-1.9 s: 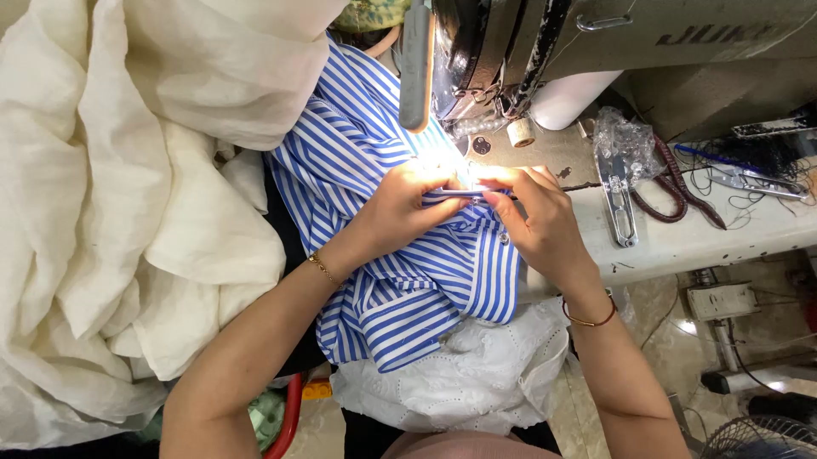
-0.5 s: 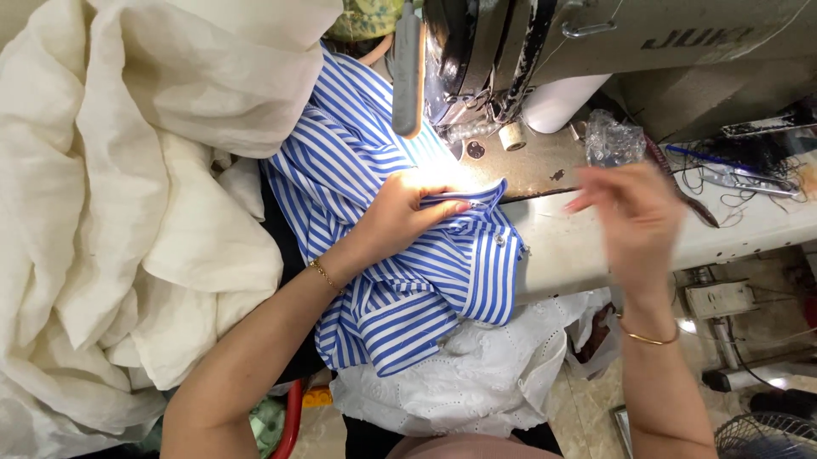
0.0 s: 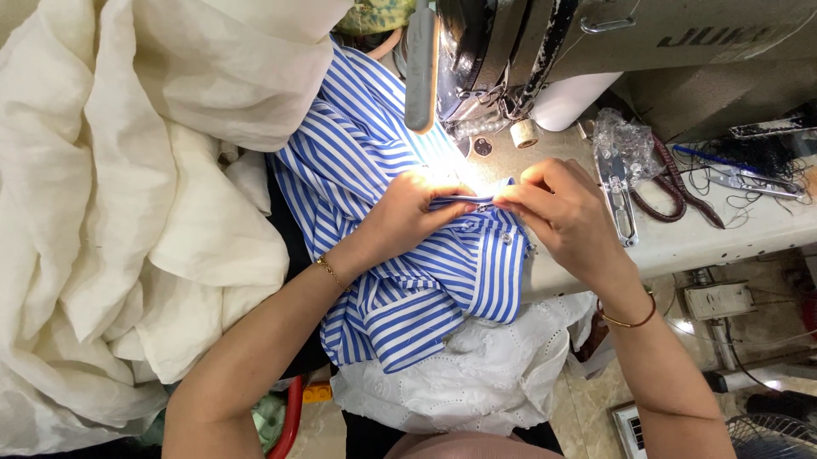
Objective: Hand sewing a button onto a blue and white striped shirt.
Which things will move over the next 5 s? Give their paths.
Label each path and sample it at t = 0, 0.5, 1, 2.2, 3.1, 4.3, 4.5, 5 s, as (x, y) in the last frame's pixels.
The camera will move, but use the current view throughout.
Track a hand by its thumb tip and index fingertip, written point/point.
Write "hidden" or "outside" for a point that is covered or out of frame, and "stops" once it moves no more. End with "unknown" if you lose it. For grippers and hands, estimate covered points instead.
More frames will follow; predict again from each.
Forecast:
sewing needle with white thread: (493, 199) (488, 193) (480, 178) (486, 197) (594, 160) (499, 200) (499, 200) (495, 194)
left hand: (468, 212)/(476, 196) (472, 208)/(477, 193) (463, 191)/(468, 184) (471, 202)/(468, 192) (474, 210)/(481, 199) (469, 211)/(471, 206) stops
right hand: (503, 209)/(505, 198) (504, 202)/(498, 189) (489, 192)/(489, 185) (485, 203)/(507, 193) (615, 148)/(604, 149) (515, 204)/(513, 195) (514, 205)/(511, 195) (511, 198)/(506, 190)

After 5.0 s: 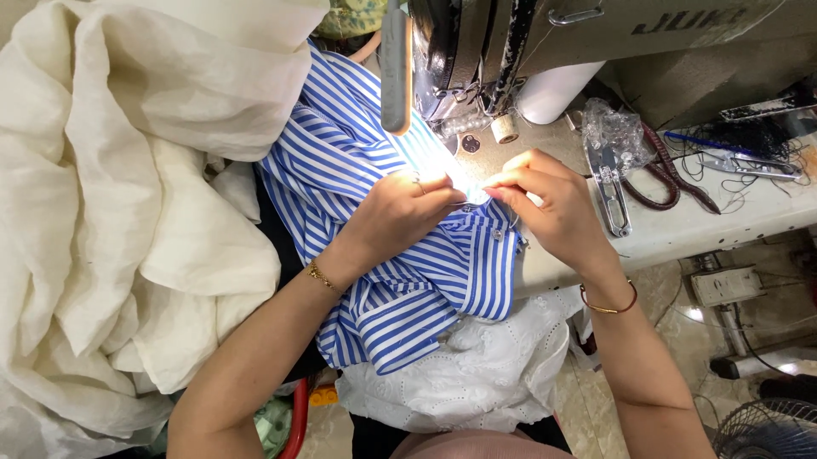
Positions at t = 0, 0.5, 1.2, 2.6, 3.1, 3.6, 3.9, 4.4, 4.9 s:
sewing needle with white thread: (481, 189) (472, 200) (600, 168) (482, 192) (460, 188) (454, 186) (455, 185) (528, 165) (684, 160)
left hand: (456, 211)/(456, 201) (458, 203)/(463, 194) (457, 197)/(452, 191) (459, 206)/(467, 198) (450, 191)/(456, 185) (444, 184)/(452, 182) (447, 187)/(455, 183) (447, 187)/(451, 186) (429, 173)/(433, 167)
right hand: (497, 192)/(492, 184) (477, 215)/(482, 191) (645, 143)/(635, 150) (493, 200)/(493, 191) (468, 203)/(472, 187) (464, 204)/(467, 187) (464, 199)/(467, 186) (538, 163)/(539, 167) (712, 158)/(688, 179)

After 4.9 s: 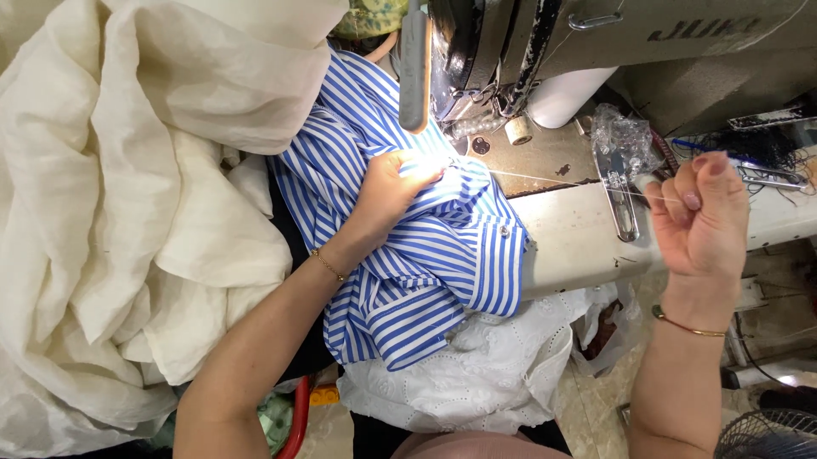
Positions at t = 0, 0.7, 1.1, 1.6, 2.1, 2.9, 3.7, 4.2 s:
sewing needle with white thread: (696, 163) (468, 186) (468, 188) (467, 190) (489, 176) (609, 156) (591, 160) (491, 192)
left hand: (440, 172)/(444, 166) (446, 179)/(448, 173) (449, 180)/(432, 170) (450, 180)/(437, 173) (462, 207)/(461, 193) (463, 200)/(472, 188) (465, 196)/(471, 185) (468, 205)/(471, 194)
right hand: (724, 162)/(699, 182) (480, 192)/(484, 189) (476, 199)/(485, 195) (475, 200)/(482, 196) (506, 176)/(500, 170) (637, 141)/(620, 144) (605, 160)/(600, 153) (508, 194)/(501, 186)

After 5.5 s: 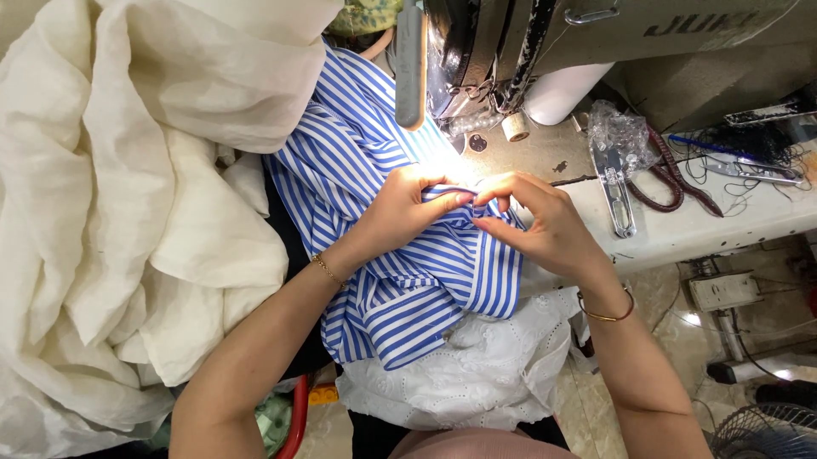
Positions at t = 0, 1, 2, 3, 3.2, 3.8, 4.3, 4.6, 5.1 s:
sewing needle with white thread: (474, 208) (620, 152) (489, 187) (606, 190) (755, 226) (463, 186) (463, 184) (459, 183) (477, 191)
left hand: (465, 200)/(469, 190) (462, 197)/(460, 188) (467, 209)/(474, 196) (446, 176)/(447, 175) (445, 176)/(445, 172) (441, 179)/(441, 172) (444, 181)/(443, 172) (451, 189)/(440, 185) (462, 204)/(459, 193)
right hand: (480, 222)/(483, 200) (631, 148)/(623, 142) (502, 191)/(504, 182) (617, 184)/(609, 196) (771, 231)/(734, 236) (475, 192)/(482, 191) (471, 193)/(481, 191) (466, 190)/(475, 190) (493, 197)/(486, 195)

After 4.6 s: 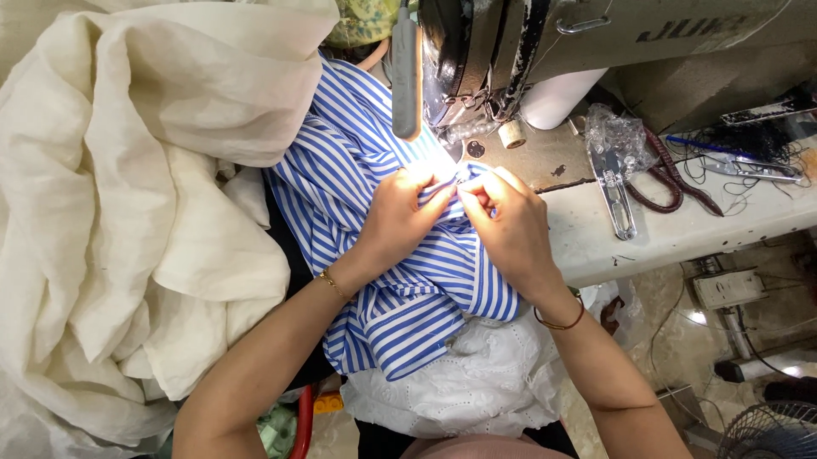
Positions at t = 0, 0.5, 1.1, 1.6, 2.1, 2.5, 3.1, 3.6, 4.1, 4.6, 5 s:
sewing needle with white thread: (457, 187) (475, 194) (594, 157) (535, 192) (501, 203) (500, 203) (502, 199) (488, 208) (553, 181) (648, 151) (541, 177)
left hand: (449, 193)/(439, 189) (461, 207)/(458, 197) (457, 201)/(460, 189) (462, 201)/(454, 193) (454, 190)/(449, 183) (456, 192)/(448, 186) (470, 216)/(473, 204) (463, 200)/(461, 193) (455, 194)/(457, 190) (460, 200)/(461, 193) (449, 194)/(472, 177)
right hand: (465, 194)/(473, 194) (491, 200)/(484, 198) (618, 138)/(604, 141) (552, 195)/(543, 190) (505, 208)/(522, 226) (500, 207)/(506, 217) (502, 197)/(523, 215) (485, 213)/(508, 223) (562, 192)/(547, 181) (650, 157)/(643, 145) (547, 184)/(534, 166)

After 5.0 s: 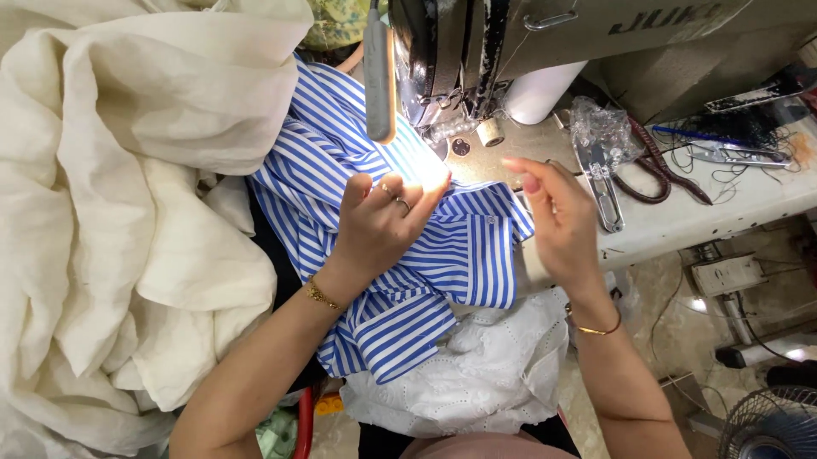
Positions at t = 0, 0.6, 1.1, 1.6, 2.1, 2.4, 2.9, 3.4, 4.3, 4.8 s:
blue and white striped shirt: (398, 255) (389, 230) (396, 251) (395, 253) (395, 253) (396, 253) (396, 253) (395, 252) (402, 247) (403, 248)
sewing needle with white thread: (518, 173) (464, 193) (453, 196) (453, 201) (454, 199) (453, 198) (453, 197) (459, 192) (445, 237) (503, 199)
left hand: (427, 194)/(448, 176) (479, 280)/(458, 267) (430, 195)/(440, 196) (432, 202)/(443, 198) (432, 202)/(444, 200) (433, 203)/(443, 200) (435, 204)/(445, 201) (438, 199)/(450, 197) stops
right hand: (525, 180)/(512, 162) (467, 198)/(474, 198) (458, 204)/(464, 188) (466, 212)/(461, 200) (466, 212)/(462, 197) (468, 212)/(462, 196) (468, 209)/(461, 194) (471, 202)/(476, 190) (454, 248)/(450, 240) (507, 211)/(509, 188)

